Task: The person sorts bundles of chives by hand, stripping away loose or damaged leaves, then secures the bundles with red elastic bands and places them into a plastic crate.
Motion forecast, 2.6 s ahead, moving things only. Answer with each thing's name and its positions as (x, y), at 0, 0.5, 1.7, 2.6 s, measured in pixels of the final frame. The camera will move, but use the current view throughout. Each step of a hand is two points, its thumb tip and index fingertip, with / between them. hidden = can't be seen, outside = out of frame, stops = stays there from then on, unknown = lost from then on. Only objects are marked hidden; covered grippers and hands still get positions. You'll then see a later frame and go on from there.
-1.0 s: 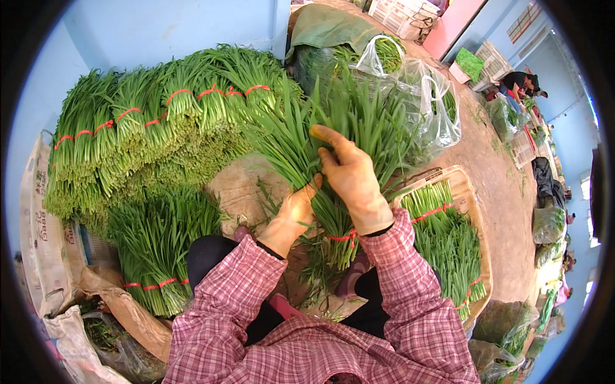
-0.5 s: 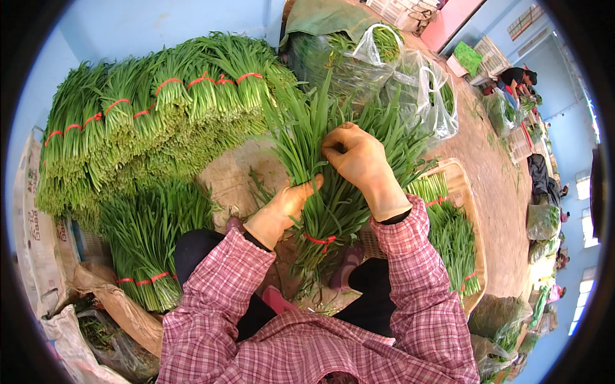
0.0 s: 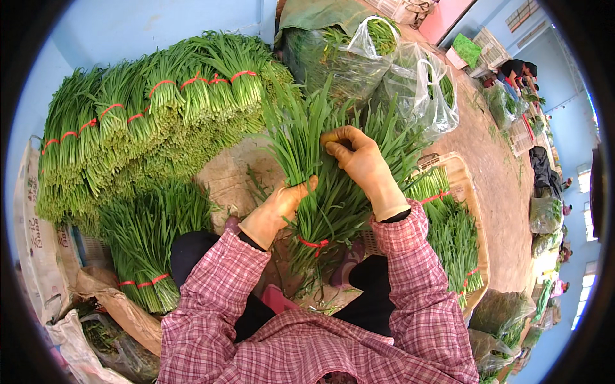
chive bundle with red band: (325, 178) (318, 177) (317, 167) (324, 154)
left hand: (317, 179)/(318, 170) (314, 181)/(315, 172) (286, 157)/(295, 157) (305, 179)/(337, 197)
right hand: (326, 151)/(328, 144) (329, 149)/(331, 137) (312, 267)/(306, 258) (367, 150)/(382, 134)

